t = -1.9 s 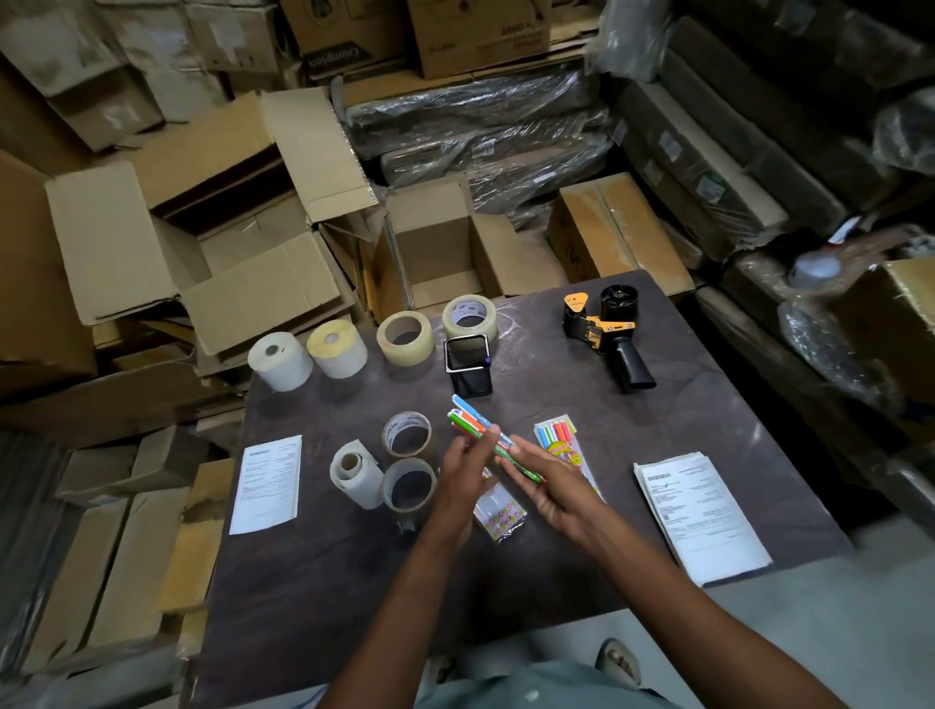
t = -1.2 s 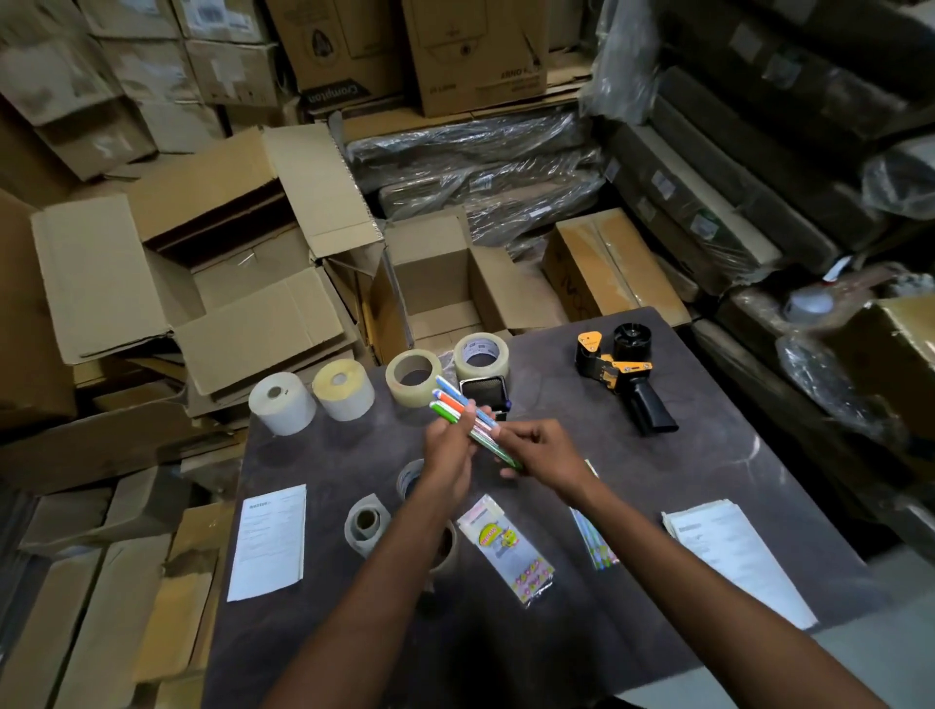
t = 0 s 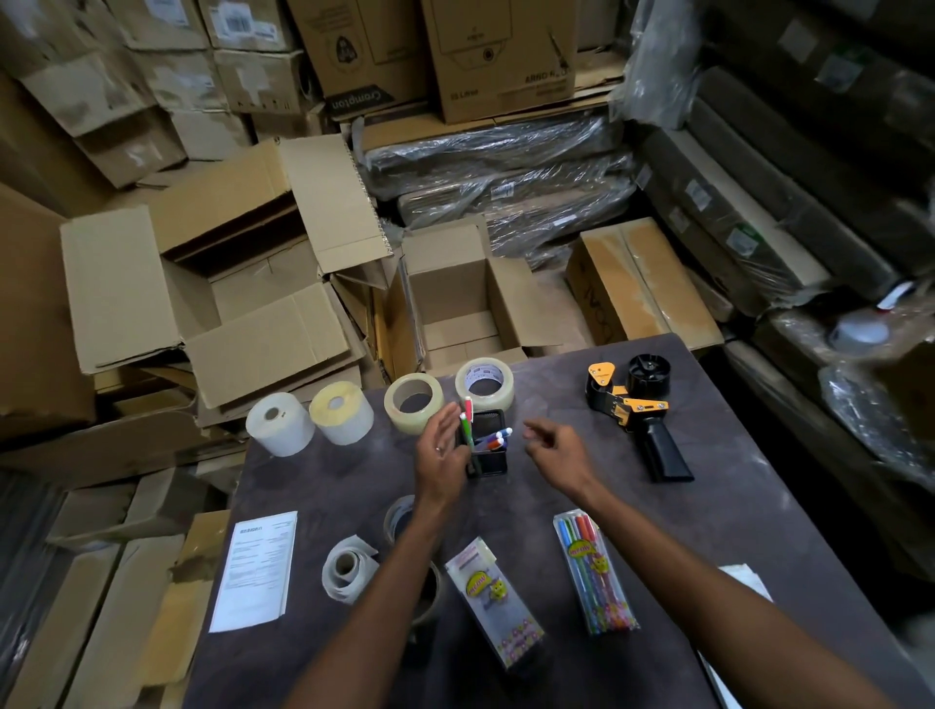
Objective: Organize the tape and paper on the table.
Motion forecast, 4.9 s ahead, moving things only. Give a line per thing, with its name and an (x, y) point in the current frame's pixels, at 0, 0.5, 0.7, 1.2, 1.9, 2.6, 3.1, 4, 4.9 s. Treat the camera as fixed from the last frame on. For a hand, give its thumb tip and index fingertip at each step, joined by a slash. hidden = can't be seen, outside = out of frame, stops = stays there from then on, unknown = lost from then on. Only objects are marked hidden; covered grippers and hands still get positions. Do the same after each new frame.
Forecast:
bunch of colored pens: (593, 573) (593, 573) (593, 573) (591, 577) (571, 552) (555, 555) (538, 541) (536, 543) (521, 516)
printed plastic pen wrapper: (593, 572) (593, 572) (593, 572) (591, 571) (569, 545) (554, 548) (537, 534) (535, 536) (520, 509)
left hand: (469, 453)/(456, 414) (498, 535)/(498, 506) (517, 555)/(515, 527) (547, 583)/(546, 553) (571, 551)/(538, 510) (549, 558)/(555, 519) (536, 543)/(536, 507) (532, 542)/(532, 506) (525, 521)/(520, 485)
right hand: (532, 446)/(525, 427) (560, 525)/(554, 513) (572, 554)/(569, 537) (583, 613)/(606, 560) (580, 576)/(572, 547) (572, 593)/(580, 561) (583, 579)/(587, 529) (575, 571)/(579, 535) (596, 588)/(582, 564)

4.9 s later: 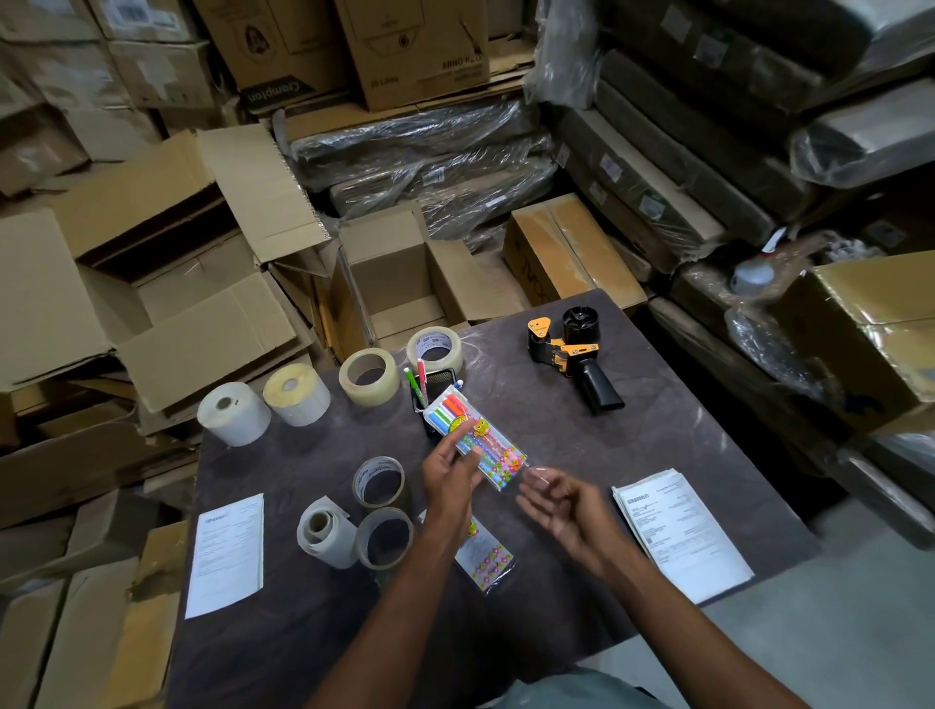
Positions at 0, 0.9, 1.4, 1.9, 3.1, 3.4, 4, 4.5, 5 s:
bunch of colored pens: (475, 437) (515, 447) (540, 455) (525, 455) (534, 438) (521, 433) (441, 424) (405, 305) (433, 366)
printed plastic pen wrapper: (475, 437) (497, 415) (525, 403) (488, 405) (480, 504) (478, 505) (478, 517) stops
left hand: (482, 454)/(475, 424) (499, 426)/(508, 406) (510, 418)/(522, 391) (469, 411)/(470, 389) (466, 519)/(472, 494) (476, 516)/(464, 494) (453, 404)/(465, 412) (423, 295)/(414, 294) (446, 363)/(427, 346)
right hand: (549, 500)/(535, 480) (558, 482)/(528, 460) (553, 470)/(526, 465) (547, 481)/(531, 471) (558, 464)/(549, 451) (544, 459)/(531, 447) (474, 442)/(459, 431) (424, 346)/(417, 343) (443, 381)/(436, 365)

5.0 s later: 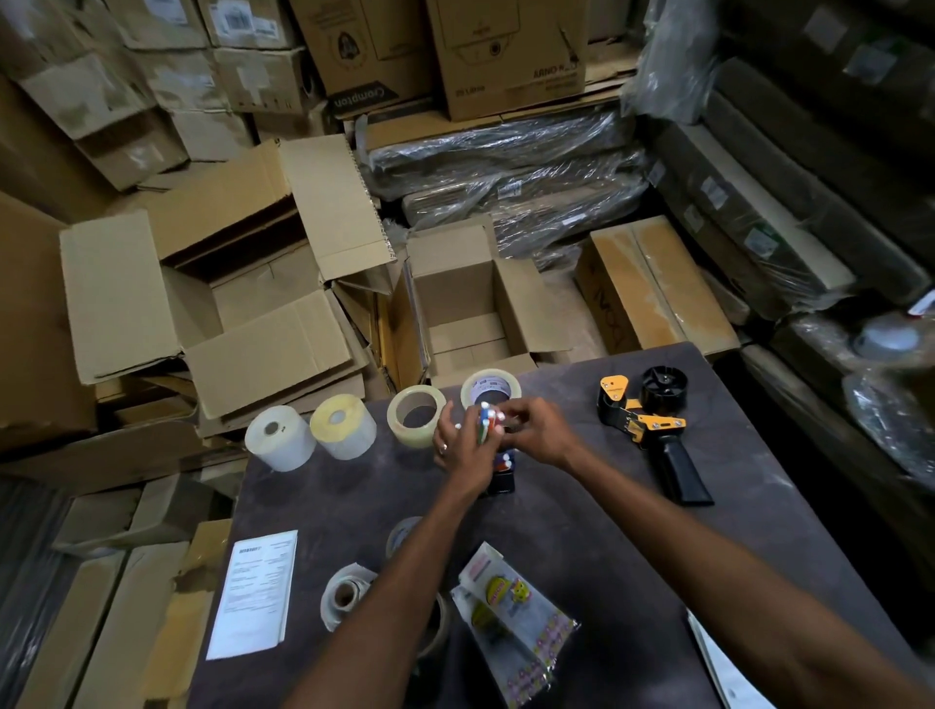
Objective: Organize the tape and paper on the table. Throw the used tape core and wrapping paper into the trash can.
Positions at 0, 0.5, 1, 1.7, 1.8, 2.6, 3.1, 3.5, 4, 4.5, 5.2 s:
bunch of colored pens: (488, 425) (501, 454) stops
printed plastic pen wrapper: (517, 601) (517, 601) (517, 601) (519, 597) (510, 601) (513, 624) (505, 647) stops
thick stack of printed papers: (723, 672) (723, 672) (723, 672) (723, 672) (723, 672) (723, 672) (723, 672) (723, 672) (723, 672) (774, 699) (758, 691)
left hand: (504, 428)/(484, 404) (469, 433)/(475, 418) (453, 467)/(456, 455) (481, 600)/(485, 586) (480, 616)/(484, 601) (488, 691)/(487, 663) outside/(484, 684) outside outside outside/(733, 680) outside/(720, 691)
right hand: (497, 446)/(491, 425) (508, 436)/(497, 427) (536, 438)/(523, 449) (523, 585)/(533, 580) (517, 610)/(532, 588) (543, 645)/(538, 625) (534, 660)/(540, 646) (585, 652)/(578, 665) (729, 671)/(718, 682) outside/(813, 649) outside/(826, 654)

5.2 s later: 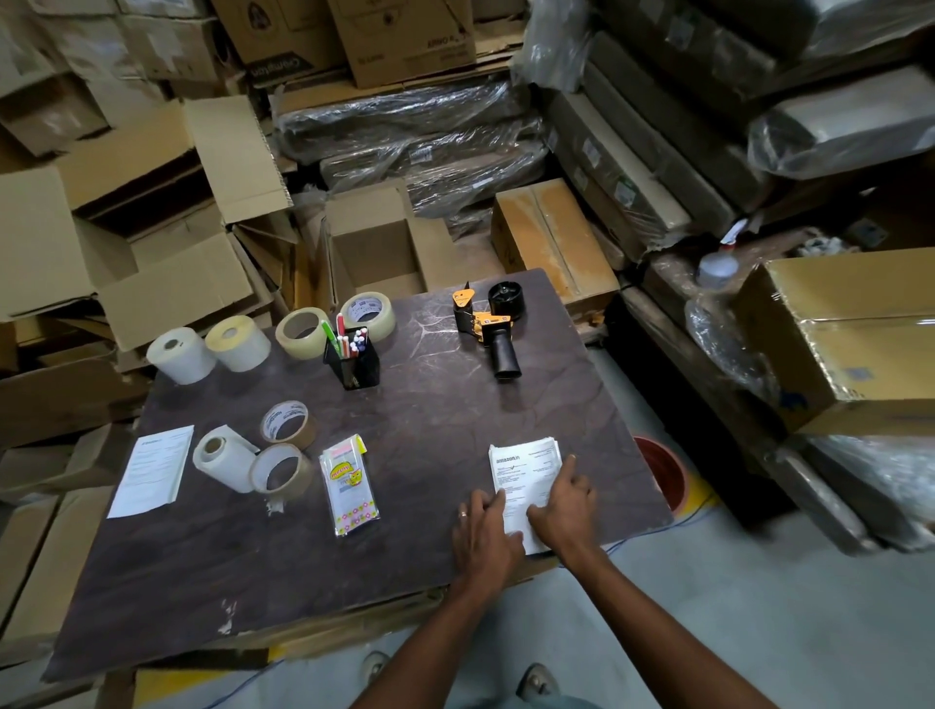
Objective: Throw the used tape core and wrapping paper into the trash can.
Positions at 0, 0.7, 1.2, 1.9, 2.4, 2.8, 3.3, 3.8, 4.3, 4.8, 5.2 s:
thick stack of printed papers: (527, 490) (531, 492) (532, 492) (528, 490) (499, 463) (489, 472) (466, 480) (456, 490) (459, 493) stops
left hand: (521, 532)/(502, 493) (519, 535)/(499, 493) (519, 533)/(497, 493) (521, 526)/(504, 491) (482, 474)/(480, 440) (478, 482)/(466, 453) (463, 494)/(448, 463) (454, 504)/(438, 471) stops
right hand: (531, 508)/(578, 461) (523, 495)/(568, 466) (526, 489)/(550, 467) (543, 482)/(535, 463) (515, 454)/(513, 433) (509, 456)/(508, 433) (495, 459)/(499, 437) (490, 467)/(500, 451) (492, 469)/(484, 455) (489, 438)/(480, 429) (488, 435)/(484, 439)

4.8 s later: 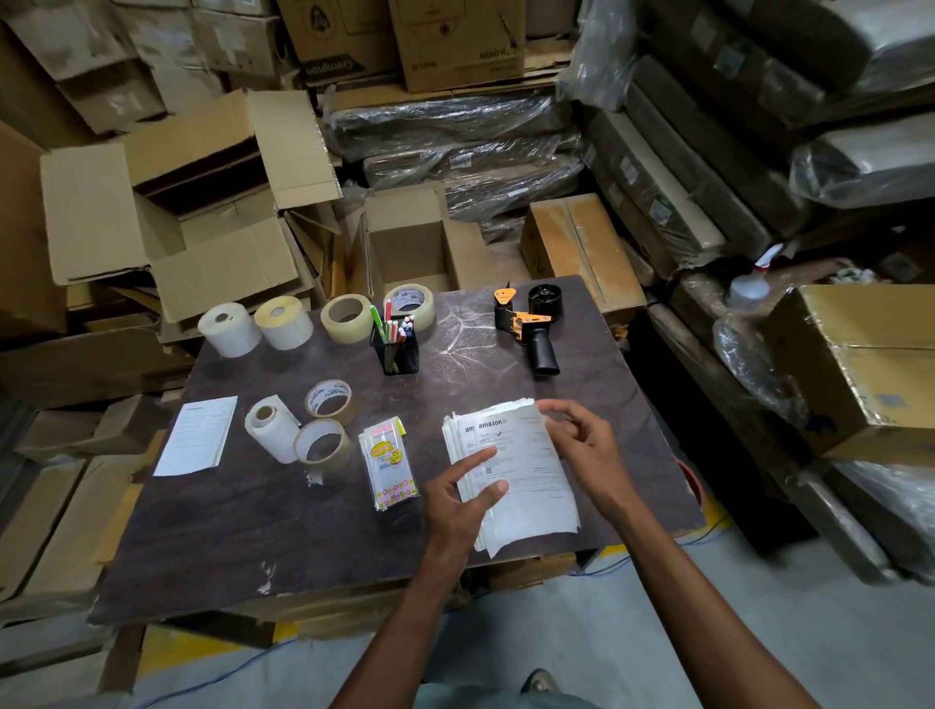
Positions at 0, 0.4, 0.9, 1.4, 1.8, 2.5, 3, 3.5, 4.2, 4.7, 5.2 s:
thick stack of printed papers: (513, 475) (513, 473) (515, 468) (517, 469) (519, 478) (499, 464) (503, 460) (503, 455) (406, 468) (235, 474) (160, 440)
left hand: (505, 484)/(494, 453) (506, 485)/(495, 453) (497, 472)/(489, 448) (498, 472)/(487, 447) (506, 472)/(506, 443) (489, 499)/(501, 465) (472, 495)/(493, 488) (477, 492)/(490, 477) (391, 497)/(379, 473) (202, 504)/(191, 482) (124, 464)/(123, 439)
right hand: (544, 421)/(535, 412) (545, 417)/(540, 421) (551, 431)/(553, 412) (541, 436)/(546, 425) (517, 443)/(540, 409) (522, 471)/(515, 429) (518, 488)/(506, 486) (517, 481)/(509, 474) (429, 471)/(425, 452) (249, 472)/(248, 451) (166, 445)/(170, 427)

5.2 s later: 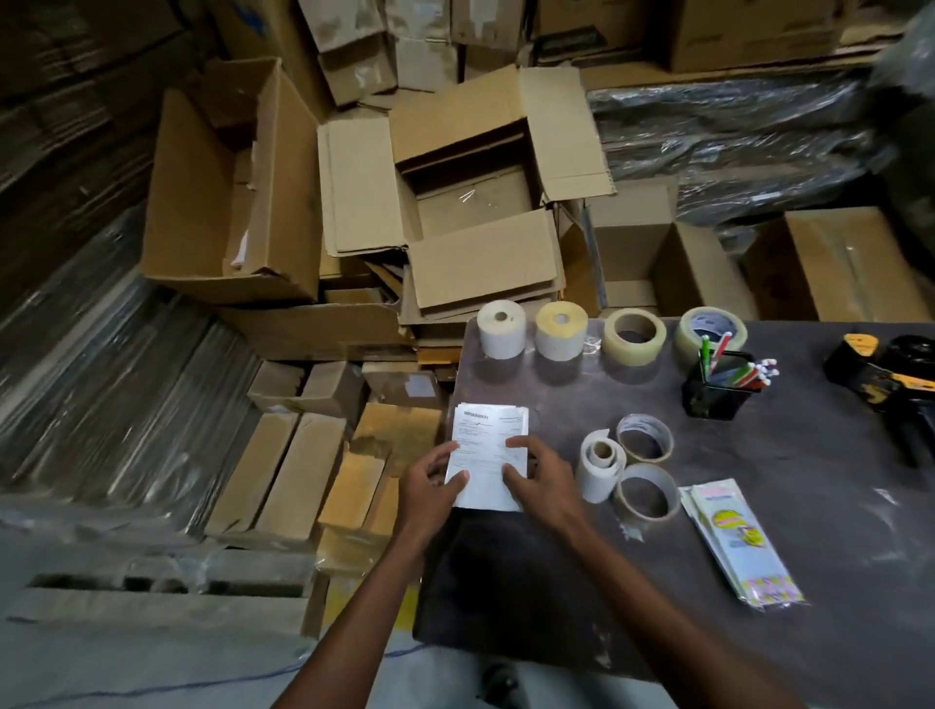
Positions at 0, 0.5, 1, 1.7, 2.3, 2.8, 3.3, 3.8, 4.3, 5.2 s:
slim white paper roll: (599, 466) (599, 466) (599, 466) (599, 466) (599, 466) (599, 466) (599, 466) (599, 464) (607, 470) outside
used brown tape core: (646, 496) (646, 496) (646, 496) (646, 496) (646, 496) (646, 496) (646, 496) (648, 496) (663, 505) outside
left hand: (463, 478)/(455, 447) (462, 464)/(451, 430) (473, 476)/(456, 431) (474, 450)/(468, 438) (470, 492)/(440, 445) (511, 526)/(507, 495) (607, 520)/(576, 463) (609, 486)/(588, 459) (617, 490)/(593, 471) outside
right hand: (508, 468)/(509, 447) (497, 451)/(500, 432) (496, 453)/(510, 429) (502, 466)/(504, 439) (505, 470)/(510, 447) (537, 528)/(545, 496) (630, 535)/(676, 510) (632, 517)/(668, 493) (640, 528)/(692, 501) outside

